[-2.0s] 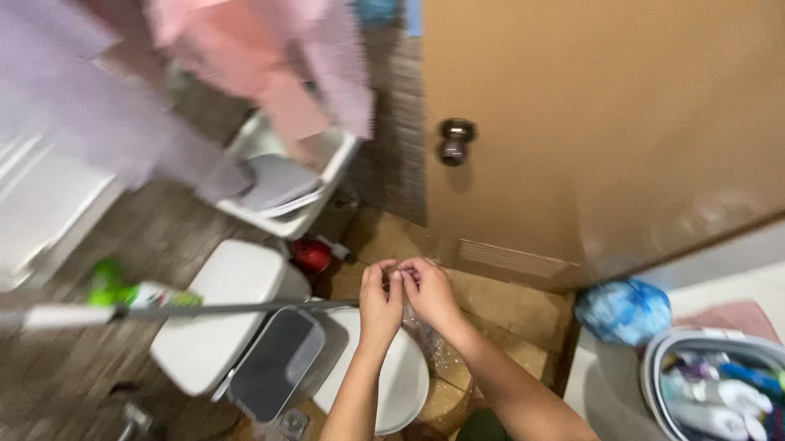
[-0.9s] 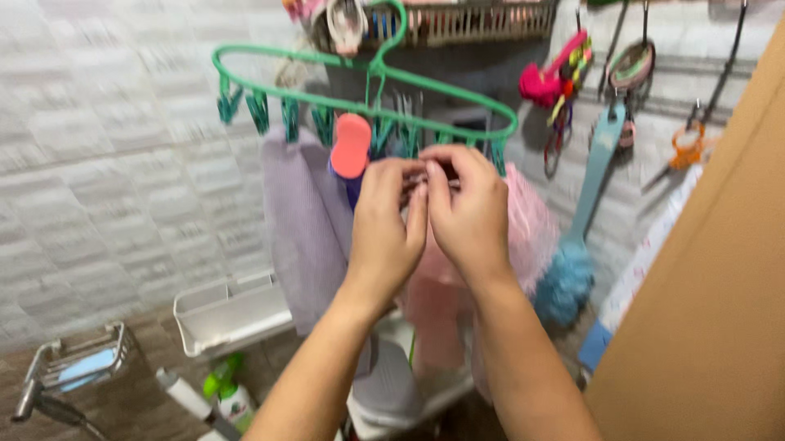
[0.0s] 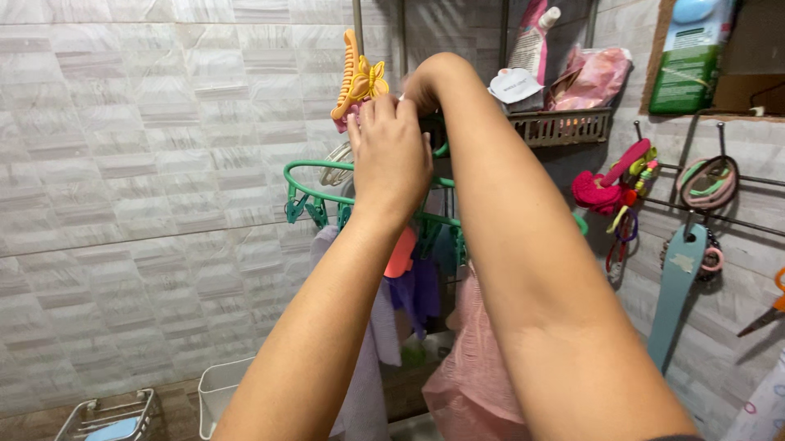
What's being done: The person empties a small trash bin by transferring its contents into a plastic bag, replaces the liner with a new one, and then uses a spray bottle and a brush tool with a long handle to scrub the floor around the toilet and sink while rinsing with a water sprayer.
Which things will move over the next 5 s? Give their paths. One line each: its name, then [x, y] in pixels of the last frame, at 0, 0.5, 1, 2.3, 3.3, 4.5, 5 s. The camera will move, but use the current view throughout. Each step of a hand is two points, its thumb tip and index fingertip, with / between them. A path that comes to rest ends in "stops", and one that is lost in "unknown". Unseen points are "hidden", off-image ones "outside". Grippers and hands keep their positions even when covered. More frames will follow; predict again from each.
roll of blue trash bags: hidden [431, 82] [394, 337] outside outside outside outside
left hand: [425, 138]/[406, 107] [404, 137]/[398, 111] [378, 325]/[373, 296] outside outside outside outside
right hand: [411, 107]/[426, 105] [442, 96]/[451, 66] [396, 371]/[408, 347] outside outside outside outside

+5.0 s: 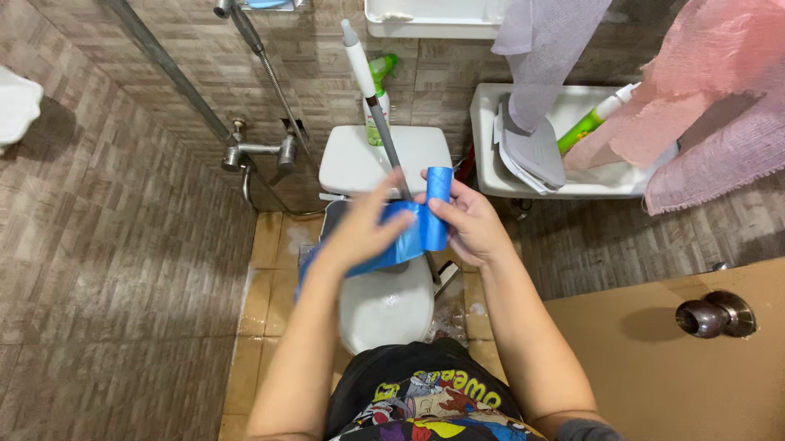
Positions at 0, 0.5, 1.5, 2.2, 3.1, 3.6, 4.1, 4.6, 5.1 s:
roll of blue trash bags: [437, 208] [458, 202] [688, 24] hidden hidden hidden hidden hidden hidden
blue plastic trash bag: [374, 245] [401, 245] [540, 177] outside outside outside [421, 152] [382, 189] [395, 181]
left hand: [411, 219]/[400, 174] [416, 210]/[408, 214] [644, 7]/[624, 15] unknown
right hand: [432, 204]/[426, 177] [459, 188]/[450, 173] [656, 70]/[722, 31] unknown

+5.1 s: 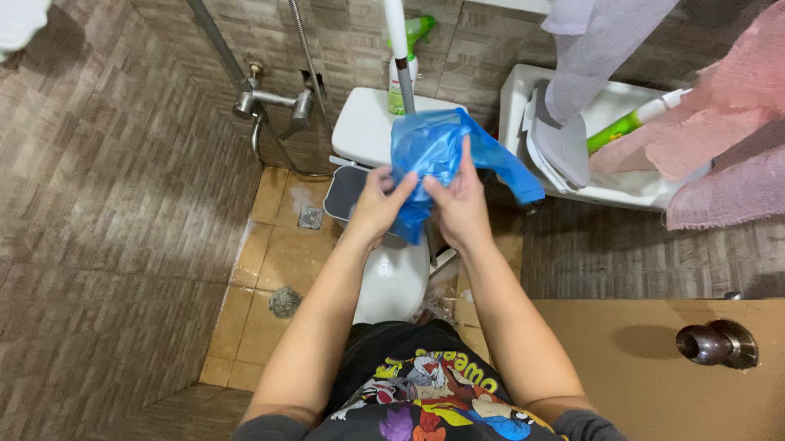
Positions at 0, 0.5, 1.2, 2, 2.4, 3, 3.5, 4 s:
blue plastic trash bag: [435, 159] [424, 199] [411, 205] [394, 186] [427, 197] [449, 202] [385, 198] [393, 225]
left hand: [410, 178]/[394, 168] [378, 176]/[362, 165] [384, 174]/[392, 190] [284, 163]/[314, 160] [380, 197]/[372, 175] [404, 213]/[396, 185] [301, 166]/[323, 170] [383, 201]/[388, 199]
right hand: [424, 182]/[464, 133] [480, 158]/[483, 152] [459, 176]/[470, 169] [480, 176]/[488, 181] [488, 163]/[482, 163] [516, 161]/[499, 157] [508, 193]/[512, 191] [423, 219]/[432, 200]

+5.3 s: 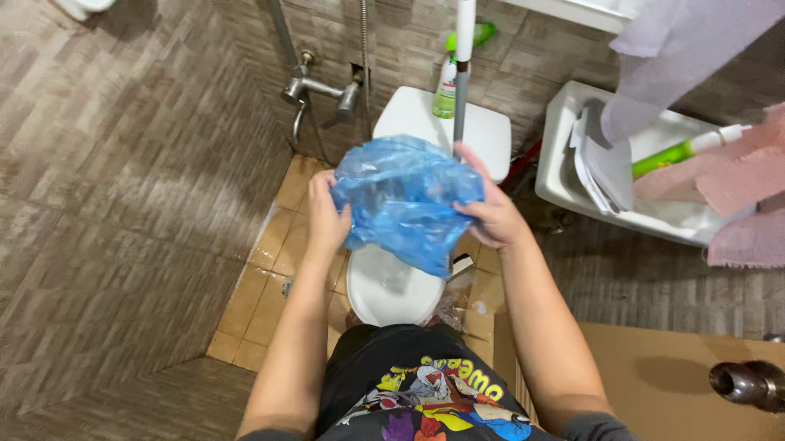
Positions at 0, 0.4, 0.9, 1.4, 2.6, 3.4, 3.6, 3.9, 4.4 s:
blue plastic trash bag: [405, 202] [381, 220] [349, 131] [379, 204] [422, 201] [412, 245] [417, 250] [421, 231] [418, 239]
small gray trash bin: [392, 206] [392, 206] [392, 206] [392, 206] [392, 206] [415, 227] [418, 241] [415, 249] [415, 249]
left hand: [343, 198]/[334, 176] [312, 227]/[333, 217] [295, 203]/[270, 188] [331, 199]/[311, 142] [373, 186]/[393, 158] [379, 256]/[374, 217] [384, 261]/[375, 224] [378, 238]/[365, 193] [376, 258]/[363, 211]
right hand: [458, 213]/[457, 154] [440, 201]/[447, 200] [420, 186]/[428, 155] [436, 196]/[443, 165] [473, 218]/[482, 196] [441, 252]/[453, 237] [462, 264]/[462, 242] [482, 242]/[486, 220] [461, 252]/[453, 225]

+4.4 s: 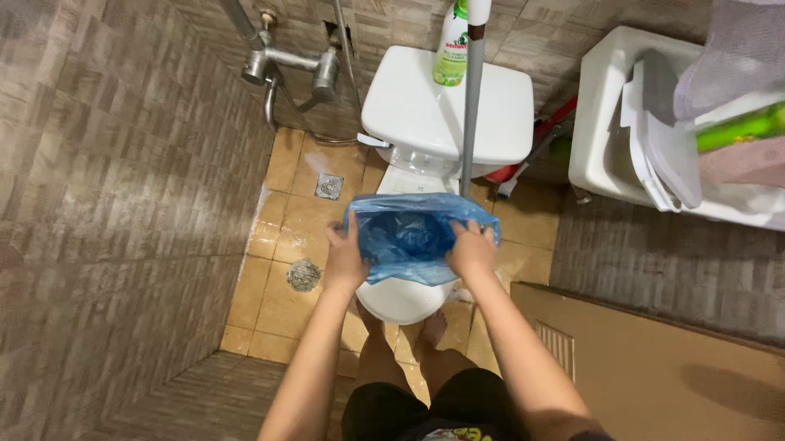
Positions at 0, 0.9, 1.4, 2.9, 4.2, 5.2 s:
blue plastic trash bag: [415, 236] [423, 233] [420, 232] [436, 249] [410, 223] [410, 252]
small gray trash bin: [412, 239] [412, 239] [412, 239] [415, 240] [407, 230] [410, 256]
left hand: [369, 261]/[348, 210] [377, 246]/[375, 195] [375, 246]/[371, 195] [367, 260]/[385, 226] [363, 250]/[347, 200] [357, 221]/[354, 221]
right hand: [465, 248]/[455, 215] [416, 237]/[412, 237] [412, 234]/[408, 235] [470, 267]/[477, 257] [453, 181]/[454, 187] [454, 242]/[470, 227]

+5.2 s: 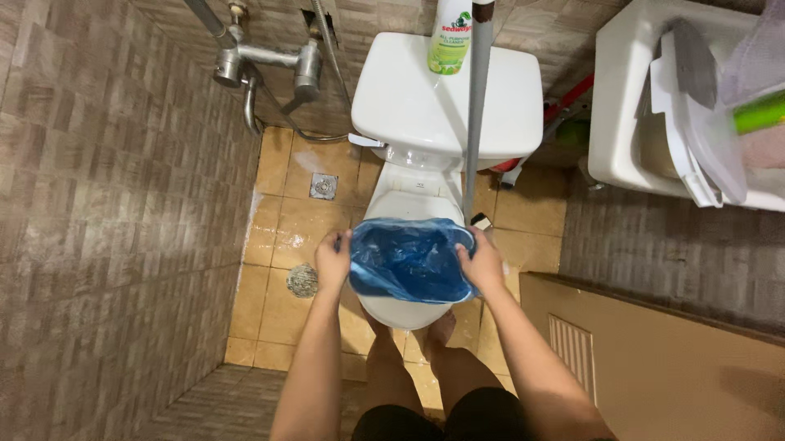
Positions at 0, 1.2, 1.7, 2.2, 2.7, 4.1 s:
blue plastic trash bag: [411, 260] [425, 242] [427, 243] [420, 241] [418, 246] [422, 238]
small gray trash bin: [411, 261] [427, 244] [427, 244] [420, 243] [418, 247] [425, 243]
gray bin lid with white rim: [697, 116] [697, 116] [697, 116] [697, 116] [697, 116] [693, 137]
left hand: [351, 231]/[348, 230] [369, 280]/[368, 276] [354, 245]/[345, 233] [364, 206]/[363, 208] [384, 261]/[359, 243] [676, 151]/[655, 135]
right hand: [458, 245]/[474, 227] [484, 270]/[480, 266] [503, 263]/[496, 262] [469, 213]/[471, 198] [464, 272]/[479, 265] [695, 207]/[695, 193]

